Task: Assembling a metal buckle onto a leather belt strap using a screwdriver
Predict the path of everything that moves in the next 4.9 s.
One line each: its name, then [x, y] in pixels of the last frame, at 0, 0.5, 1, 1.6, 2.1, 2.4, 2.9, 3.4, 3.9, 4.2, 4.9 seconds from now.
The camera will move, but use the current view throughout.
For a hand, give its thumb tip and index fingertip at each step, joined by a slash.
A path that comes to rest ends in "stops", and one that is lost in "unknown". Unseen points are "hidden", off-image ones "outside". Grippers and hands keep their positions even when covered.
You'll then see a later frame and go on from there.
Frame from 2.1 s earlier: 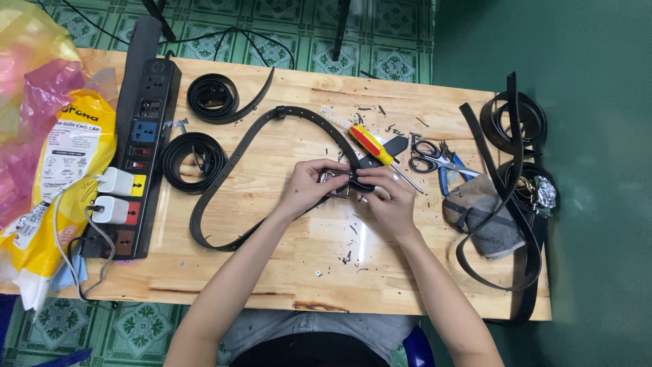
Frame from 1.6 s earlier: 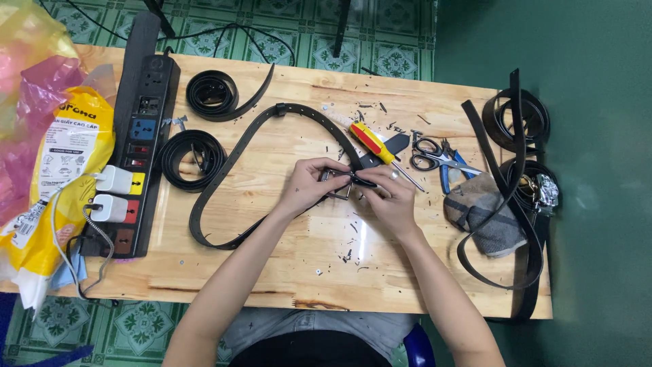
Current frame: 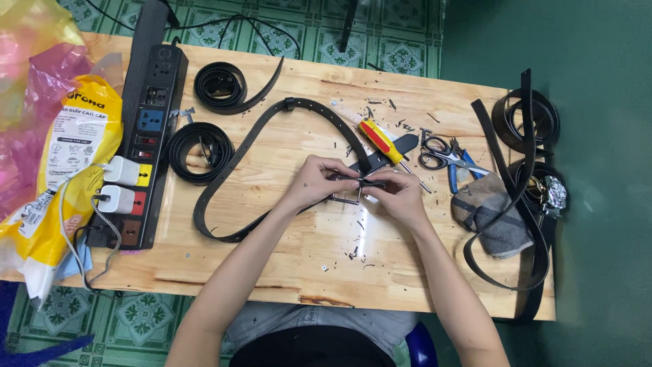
metal belt buckle: [346, 192] [363, 188] [359, 190] [354, 185] [352, 183] [353, 182] [351, 180] [342, 175] [336, 166] stops
short black leather tab: [371, 183] [386, 174] [383, 178] [378, 180] [376, 177] [377, 177] [374, 173] [369, 169] [365, 169] [367, 173] [363, 175]
left hand: [358, 188]/[359, 172] [350, 168]/[362, 165] [376, 191]/[375, 161] [375, 196]/[373, 171] [371, 191]/[370, 167] [371, 191]/[371, 168] [370, 185]/[371, 165] [365, 180]/[363, 160] [359, 178]/[358, 163] [361, 175]/[361, 170] [355, 175]/[350, 181]
right hand: [363, 189]/[367, 176] [378, 180]/[379, 168] [374, 184]/[375, 162] [369, 188]/[370, 165] [370, 182]/[370, 164] [369, 183]/[368, 165] [368, 178]/[371, 173] [369, 179]/[371, 171] [378, 173]/[374, 171] [367, 178]/[378, 162] [366, 177]/[366, 177]

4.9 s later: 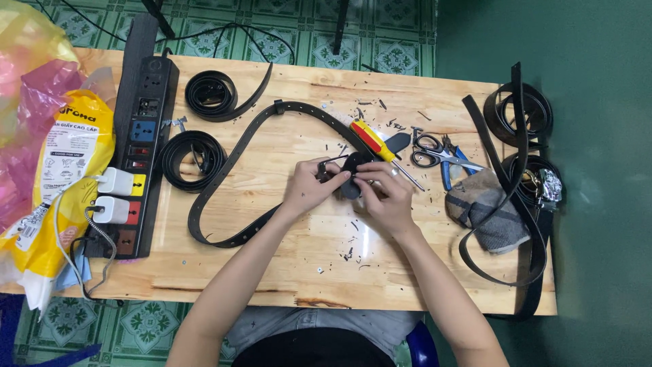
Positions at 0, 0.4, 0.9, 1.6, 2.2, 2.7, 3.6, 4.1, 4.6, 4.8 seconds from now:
left hand: [345, 176]/[341, 182] [345, 169]/[342, 174] [351, 175]/[351, 177] [340, 161]/[343, 153] [341, 172]/[346, 160] [332, 155]/[340, 157] [329, 151]/[334, 161] [337, 159]/[339, 161] [348, 175]/[346, 153] [350, 179]/[348, 156]
right hand: [356, 178]/[355, 178] [353, 178]/[357, 173] [352, 186]/[359, 172] [356, 186]/[363, 166] [355, 184]/[361, 169] [357, 182]/[360, 169] [346, 191]/[350, 170] [344, 189]/[352, 168] [352, 186]/[361, 163] [352, 187]/[361, 165]

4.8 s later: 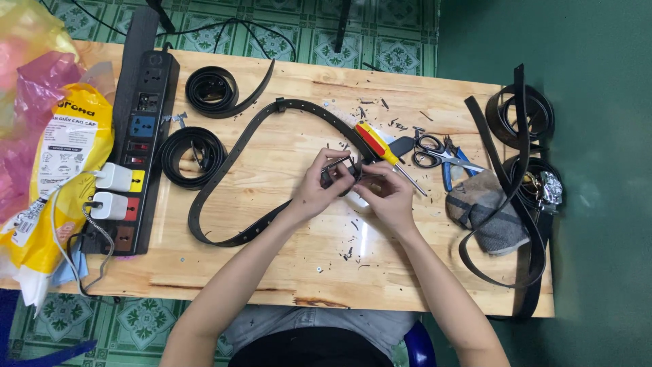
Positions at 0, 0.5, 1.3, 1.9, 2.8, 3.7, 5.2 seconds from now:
short black leather tab: [350, 177] [348, 177] [346, 174] [354, 171] [364, 167] [385, 171] [369, 168]
left hand: [351, 179]/[349, 155] [349, 176]/[341, 151] [344, 167]/[341, 169] [349, 170]/[347, 173] [348, 175]/[354, 167] [344, 161]/[345, 158] [342, 173]/[342, 166]
right hand: [352, 187]/[362, 165] [357, 177]/[356, 172] [356, 178]/[354, 173] [359, 177]/[373, 167] [367, 173]/[376, 155] [390, 162]/[394, 155] [374, 170]/[389, 156]

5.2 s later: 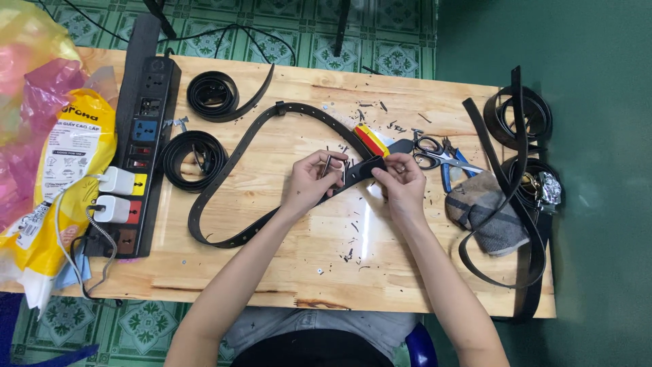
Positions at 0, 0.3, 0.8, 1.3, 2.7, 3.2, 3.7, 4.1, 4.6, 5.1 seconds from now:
metal belt buckle: [334, 168] [335, 169] [327, 167] [326, 163] [324, 157] [326, 158] stops
short black leather tab: [368, 169] [371, 166] [416, 158] [367, 188] [368, 178] [365, 171] [368, 168] [387, 179] stops
left hand: [341, 174]/[341, 167] [345, 171]/[338, 169] [340, 159]/[329, 163] [337, 156]/[327, 163] [332, 161]/[334, 149] [331, 165]/[341, 145] [333, 169]/[345, 147] [333, 168]/[343, 150] stops
right hand: [373, 171]/[388, 158] [374, 168]/[385, 157] [427, 159]/[438, 157] [373, 177]/[381, 165] [376, 169]/[379, 158] [373, 173]/[375, 159] [376, 171]/[380, 157] [413, 156]/[377, 160] [417, 166]/[383, 151] [399, 168]/[376, 153]

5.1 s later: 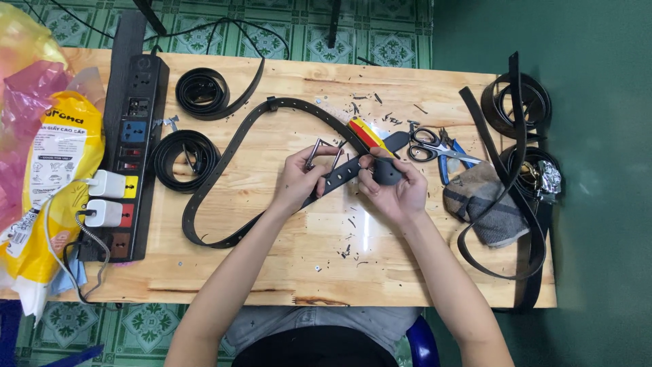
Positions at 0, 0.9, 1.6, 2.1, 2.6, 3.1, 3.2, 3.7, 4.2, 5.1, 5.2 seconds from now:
metal belt buckle: [325, 156] [326, 161] [334, 178] [336, 177] [338, 170] [338, 178] [337, 181] [338, 177] [339, 177] [339, 170] [342, 170]
short black leather tab: [385, 171] [378, 152] [362, 169] [358, 173] [358, 175] [364, 171] [364, 173] [364, 172] [364, 172] [357, 174] [357, 172]
left hand: [329, 165]/[338, 149] [328, 176]/[338, 160] [330, 189]/[345, 180] [331, 190]/[345, 181] [344, 187]/[354, 169] [333, 189]/[347, 179] [335, 192]/[352, 181] [335, 191]/[351, 177] [336, 189]/[350, 177] [343, 189]/[350, 174] [346, 186]/[347, 157]
right hand: [395, 163]/[370, 148] [383, 166]/[390, 137] [363, 175]/[365, 160] [369, 183]/[362, 163] [368, 171]/[364, 146] [377, 166]/[370, 144] [376, 166]/[367, 147] [375, 167]/[368, 149] [373, 167]/[367, 150] [367, 171]/[367, 152] [366, 170]/[370, 152]

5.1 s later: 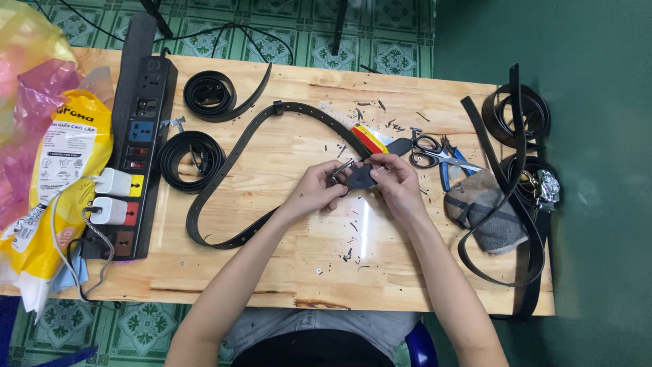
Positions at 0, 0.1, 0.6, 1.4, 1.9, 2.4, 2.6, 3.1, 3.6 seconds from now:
short black leather tab: [360, 177] [360, 175] [359, 173] [361, 173] [359, 168] [356, 170] [360, 165] [364, 163] [369, 163]
left hand: [345, 192]/[353, 177] [349, 189]/[351, 161] [349, 175]/[357, 160] [355, 182]/[356, 163] [347, 173]/[347, 164] [347, 171]/[347, 161] [349, 177]/[349, 159] [352, 185]/[351, 160] [352, 184]/[352, 158]
right hand: [370, 175]/[371, 156] [369, 174]/[373, 156] [369, 171]/[379, 160] [361, 175]/[375, 163] [352, 182]/[352, 183] [360, 178]/[381, 147] [363, 174]/[378, 148] [368, 172]/[375, 154] [372, 166]/[376, 155]

